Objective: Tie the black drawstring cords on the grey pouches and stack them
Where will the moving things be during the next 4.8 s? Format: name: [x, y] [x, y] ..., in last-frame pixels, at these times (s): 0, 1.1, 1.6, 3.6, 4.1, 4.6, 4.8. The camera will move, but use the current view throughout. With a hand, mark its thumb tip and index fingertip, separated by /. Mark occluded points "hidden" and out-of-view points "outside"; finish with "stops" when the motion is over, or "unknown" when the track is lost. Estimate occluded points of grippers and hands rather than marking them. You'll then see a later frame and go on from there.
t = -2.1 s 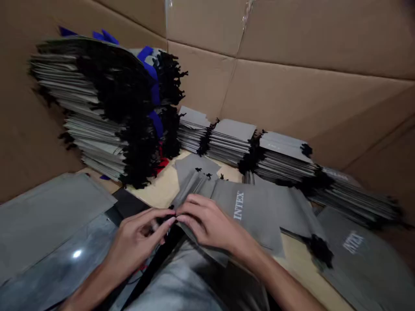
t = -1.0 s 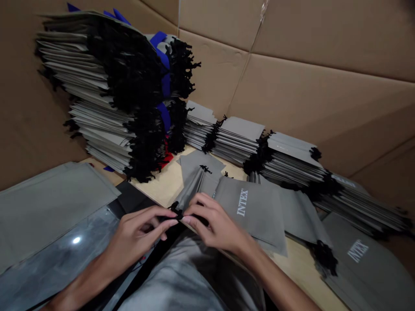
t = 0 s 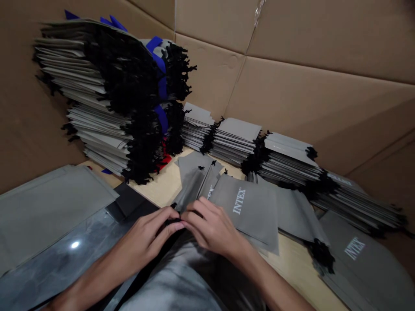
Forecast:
grey drawstring pouch: [211, 190] [204, 200] [212, 195] [205, 190] stops
left hand: [179, 223]/[182, 227] [181, 231]/[170, 243] [186, 199]/[188, 200] [216, 173]/[217, 168] [220, 212]/[221, 198] unknown
right hand: [184, 222]/[182, 221] [189, 240]/[192, 251] [186, 226]/[190, 229] unknown

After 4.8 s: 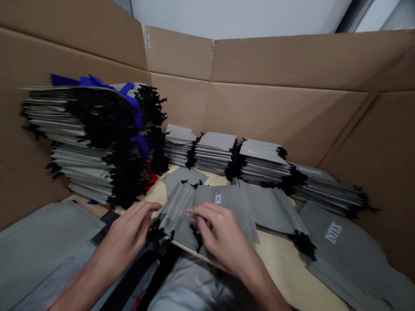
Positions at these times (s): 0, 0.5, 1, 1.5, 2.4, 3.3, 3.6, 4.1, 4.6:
grey drawstring pouch: [178, 212] [176, 203] [176, 204] [177, 207] [183, 208] [186, 226] [181, 224] [179, 213] [180, 214]
left hand: [153, 213]/[162, 211] [150, 222]/[165, 220] [156, 224]/[167, 221] [164, 222]/[167, 217] [170, 209]/[175, 200] [163, 210]/[176, 206] [158, 227]/[166, 216] [155, 240]/[163, 235] [158, 233]/[162, 231]
right hand: [197, 216]/[181, 214] [175, 219]/[159, 216] [179, 213]/[169, 217] [184, 226]/[171, 223] [190, 222]/[185, 223] [199, 217]/[184, 209] [184, 209]/[175, 212] [168, 234]/[162, 235] [168, 229]/[163, 227]

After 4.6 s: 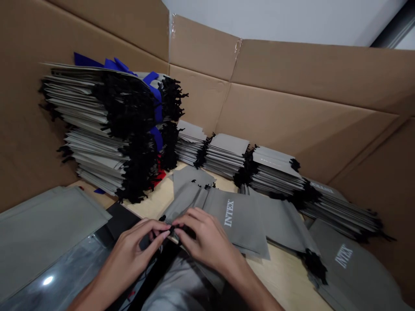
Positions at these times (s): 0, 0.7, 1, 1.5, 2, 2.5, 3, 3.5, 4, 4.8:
grey drawstring pouch: [191, 216] [191, 216] [191, 216] [192, 218] [192, 219] [193, 221] [196, 233] [197, 235] stops
left hand: [167, 233]/[170, 231] [170, 233]/[169, 228] [170, 232]/[165, 228] [165, 232]/[158, 236] [165, 230]/[155, 239] [167, 232]/[163, 237] [164, 238]/[174, 233] [163, 238]/[179, 233] [166, 236]/[173, 236] [168, 229]/[160, 248]
right hand: [177, 230]/[171, 227] [176, 231]/[172, 229] [176, 233]/[174, 230] [176, 240]/[172, 236] [175, 241]/[173, 236] [174, 243]/[174, 239] [179, 235]/[180, 231] [178, 230]/[182, 229] stops

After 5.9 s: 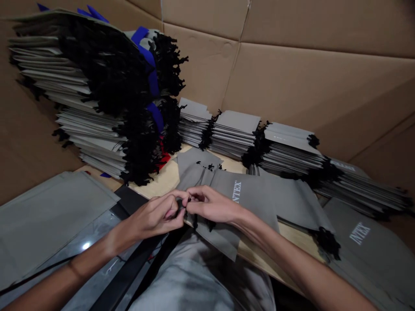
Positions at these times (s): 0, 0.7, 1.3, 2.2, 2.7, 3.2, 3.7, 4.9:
grey drawstring pouch: [205, 214] [201, 207] [201, 205] [200, 203] [200, 204] [200, 209] stops
left hand: [179, 209]/[168, 221] [180, 202]/[168, 202] [179, 203]/[167, 198] [175, 205]/[168, 203] [181, 207]/[168, 202] [181, 210]/[169, 200] [188, 210]/[171, 197] [175, 192]/[166, 196]
right hand: [185, 209]/[186, 210] [193, 205]/[188, 199] [189, 202]/[180, 202] [178, 212]/[173, 207] [187, 211]/[181, 208] [194, 213]/[192, 216] [191, 215]/[202, 215] [215, 222]/[244, 222]

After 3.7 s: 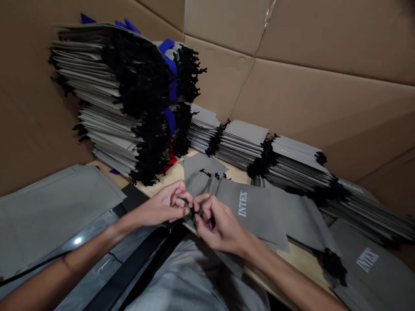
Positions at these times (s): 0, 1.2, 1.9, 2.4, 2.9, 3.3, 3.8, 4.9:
grey drawstring pouch: [207, 216] [207, 215] [206, 214] [206, 217] [204, 212] [202, 206] [202, 203] [203, 203]
left hand: [194, 214]/[178, 199] [182, 195]/[173, 198] [182, 197]/[172, 200] [181, 205]/[171, 206] [180, 208]/[167, 207] [177, 208]/[166, 209] [180, 217]/[189, 210] [190, 222]/[194, 214]
right hand: [196, 220]/[209, 221] [229, 229]/[264, 232] unknown

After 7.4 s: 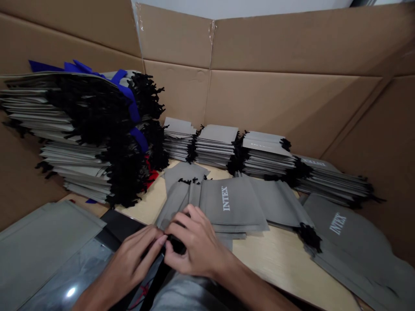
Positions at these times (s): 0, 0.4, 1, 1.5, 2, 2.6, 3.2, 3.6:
left hand: [161, 239]/[166, 248] [160, 237]/[159, 250] [156, 233]/[151, 251] [164, 242]/[167, 231] [159, 239]/[165, 240] [159, 248]/[164, 245] [165, 248]/[154, 265] [164, 247]/[158, 263]
right hand: [169, 243]/[167, 239] [168, 242]/[170, 241] [166, 236]/[164, 228] [167, 236]/[172, 233] [166, 243]/[171, 238] [170, 242]/[174, 241] [173, 253]/[179, 256] [175, 245]/[180, 251]

